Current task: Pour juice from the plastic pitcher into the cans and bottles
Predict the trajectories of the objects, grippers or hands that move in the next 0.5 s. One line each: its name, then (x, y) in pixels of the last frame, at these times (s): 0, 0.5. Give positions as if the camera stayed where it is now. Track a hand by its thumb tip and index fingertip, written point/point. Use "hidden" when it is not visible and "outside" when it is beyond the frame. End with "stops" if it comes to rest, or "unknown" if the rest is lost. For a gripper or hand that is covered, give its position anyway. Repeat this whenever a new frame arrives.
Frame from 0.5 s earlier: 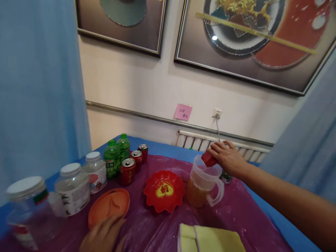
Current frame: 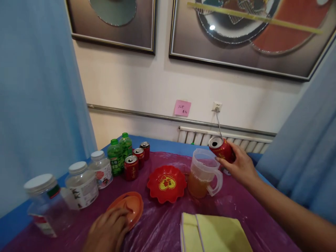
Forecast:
red drink can with gold lettering: (222, 150) (178, 201)
right hand: (217, 157)/(222, 143) (174, 222)/(177, 191)

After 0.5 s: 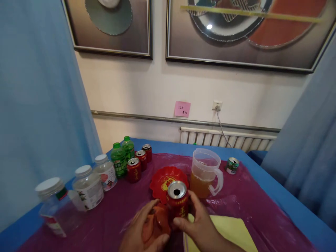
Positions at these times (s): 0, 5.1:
red drink can with gold lettering: (177, 201) (121, 184)
green drink can: (232, 166) (204, 150)
right hand: (174, 221)/(177, 192) (209, 150)/(201, 150)

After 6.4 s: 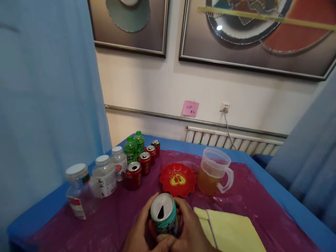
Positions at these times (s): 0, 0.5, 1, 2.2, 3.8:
green drink can: (165, 217) (118, 193) (120, 197) (121, 189) (121, 189)
round orange pitcher lid: (166, 208) (166, 208) (177, 211) (239, 175) (210, 150)
left hand: (166, 232)/(157, 198) (128, 191)/(120, 182) (129, 200)/(112, 187) (211, 201)/(207, 198) (192, 196)/(196, 192)
right hand: (161, 238)/(164, 202) (182, 250)/(173, 224) (180, 238)/(177, 238) (203, 200)/(234, 175) (205, 153)/(209, 143)

